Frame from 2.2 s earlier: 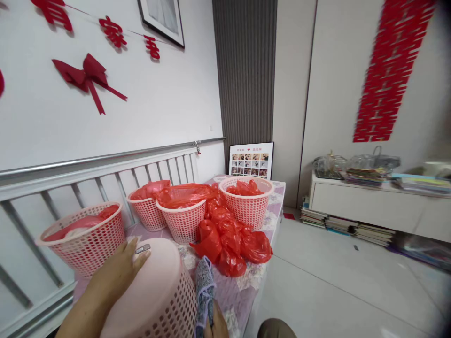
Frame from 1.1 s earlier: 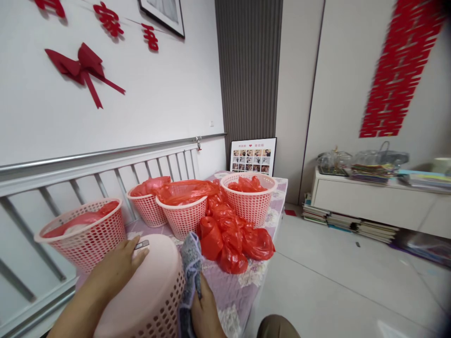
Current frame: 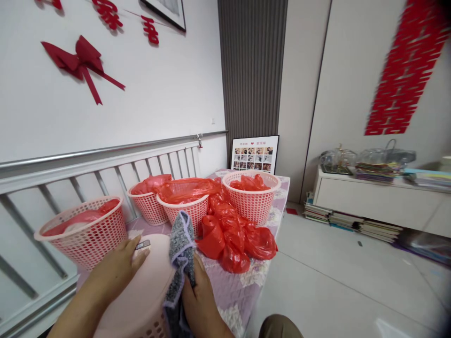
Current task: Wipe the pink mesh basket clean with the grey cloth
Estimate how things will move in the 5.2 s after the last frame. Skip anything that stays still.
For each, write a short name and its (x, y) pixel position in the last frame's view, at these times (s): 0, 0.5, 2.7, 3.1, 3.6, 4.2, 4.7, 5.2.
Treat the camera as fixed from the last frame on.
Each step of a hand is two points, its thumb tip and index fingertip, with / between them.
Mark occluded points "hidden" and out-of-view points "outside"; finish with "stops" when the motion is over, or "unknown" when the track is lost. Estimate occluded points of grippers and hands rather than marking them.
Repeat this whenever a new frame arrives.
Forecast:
pink mesh basket: (141, 293) (150, 295) (145, 293) (144, 295) (145, 295) (151, 296) (147, 298) (137, 296)
grey cloth: (180, 263) (203, 285) (189, 282) (189, 268) (194, 280) (192, 266) (205, 287) (173, 308)
right hand: (182, 271)/(181, 248) (198, 297)/(196, 280) (182, 319)/(193, 285) (187, 277)/(188, 254) (193, 289)/(190, 270) (186, 252)/(179, 257) (201, 296)/(198, 284) (162, 337)/(167, 303)

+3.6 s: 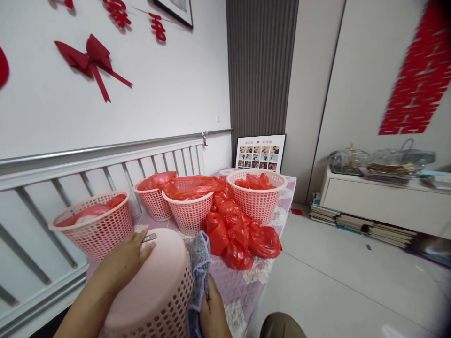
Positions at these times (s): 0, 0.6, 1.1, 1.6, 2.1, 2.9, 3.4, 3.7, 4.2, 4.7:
pink mesh basket: (151, 286) (157, 287) (154, 289) (144, 286) (151, 291) (140, 294) (140, 295) stops
grey cloth: (199, 274) (196, 261) (209, 282) (178, 299) (203, 301) (196, 301) (164, 262) (188, 278) (194, 282) (186, 271)
right hand: (197, 283)/(195, 264) (190, 248)/(183, 252) (205, 290)/(201, 279) (168, 327)/(172, 294) (194, 324)/(203, 290) (192, 309)/(194, 286) (171, 256)/(170, 233) (185, 260)/(179, 254) (192, 280)/(186, 273) (186, 277)/(185, 260)

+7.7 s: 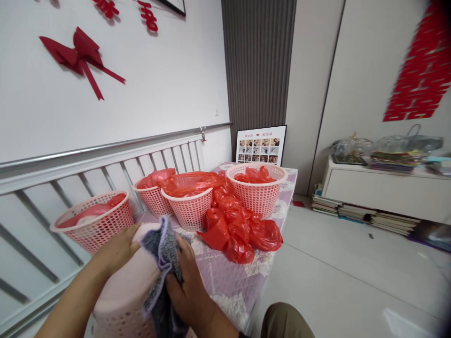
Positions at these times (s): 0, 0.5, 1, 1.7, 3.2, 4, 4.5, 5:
pink mesh basket: (135, 284) (148, 287) (136, 289) (142, 288) (147, 287) (146, 292) (143, 291) (147, 294)
grey cloth: (162, 268) (197, 287) (163, 272) (183, 286) (200, 292) (200, 300) (184, 265) (200, 289)
right hand: (168, 276)/(171, 243) (194, 277)/(191, 268) (166, 285)/(173, 252) (181, 298)/(187, 271) (191, 260)/(186, 261) (200, 308)/(200, 292) (181, 246)/(176, 235) (198, 273)/(194, 272)

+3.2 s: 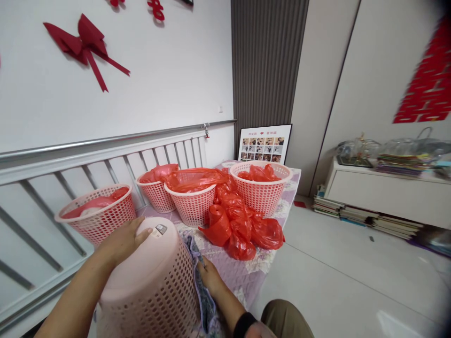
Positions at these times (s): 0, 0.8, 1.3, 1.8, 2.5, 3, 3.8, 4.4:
pink mesh basket: (150, 280) (149, 284) (147, 283) (151, 286) (143, 285) (150, 283) (151, 283) (136, 284)
grey cloth: (202, 286) (201, 294) (187, 260) (202, 283) (188, 272) (200, 274) (186, 250) (170, 273)
left hand: (151, 228)/(149, 221) (154, 235)/(149, 221) stops
right hand: (194, 255)/(188, 256) (202, 302)/(202, 286) (184, 241)/(179, 230) (201, 268)/(196, 267) (192, 266)/(189, 247) (188, 247)/(182, 246) (175, 230)/(169, 222) (177, 308)/(169, 277)

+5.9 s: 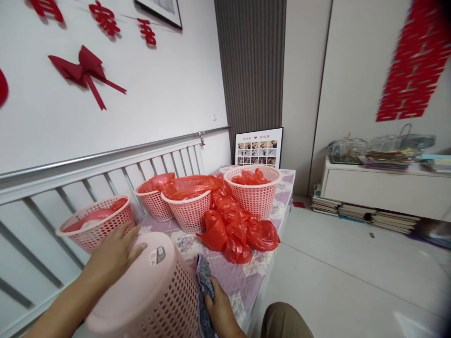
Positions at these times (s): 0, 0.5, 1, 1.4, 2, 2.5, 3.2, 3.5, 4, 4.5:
grey cloth: (204, 289) (205, 290) (193, 274) (199, 280) (195, 279) (181, 262) (191, 274) (179, 281) (196, 286) (206, 293)
left hand: (144, 241)/(140, 228) (147, 245)/(146, 229) stops
right hand: (206, 297)/(202, 277) (203, 288)/(198, 268) (191, 261)/(184, 247) (198, 273)/(189, 256) (199, 278)/(187, 260) (185, 274)/(177, 249) (193, 298)/(186, 267) (184, 321)/(174, 290) (203, 312)/(192, 284) (206, 287)/(198, 273)

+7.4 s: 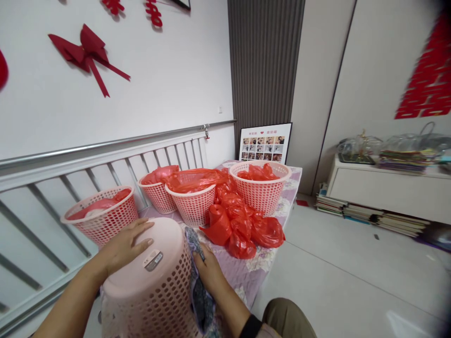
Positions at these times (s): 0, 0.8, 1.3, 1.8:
grey cloth: (198, 277) (192, 248) (213, 287) (209, 284)
right hand: (193, 252)/(188, 240) (181, 224)/(177, 223) (206, 264)/(204, 266) (197, 257)/(192, 247)

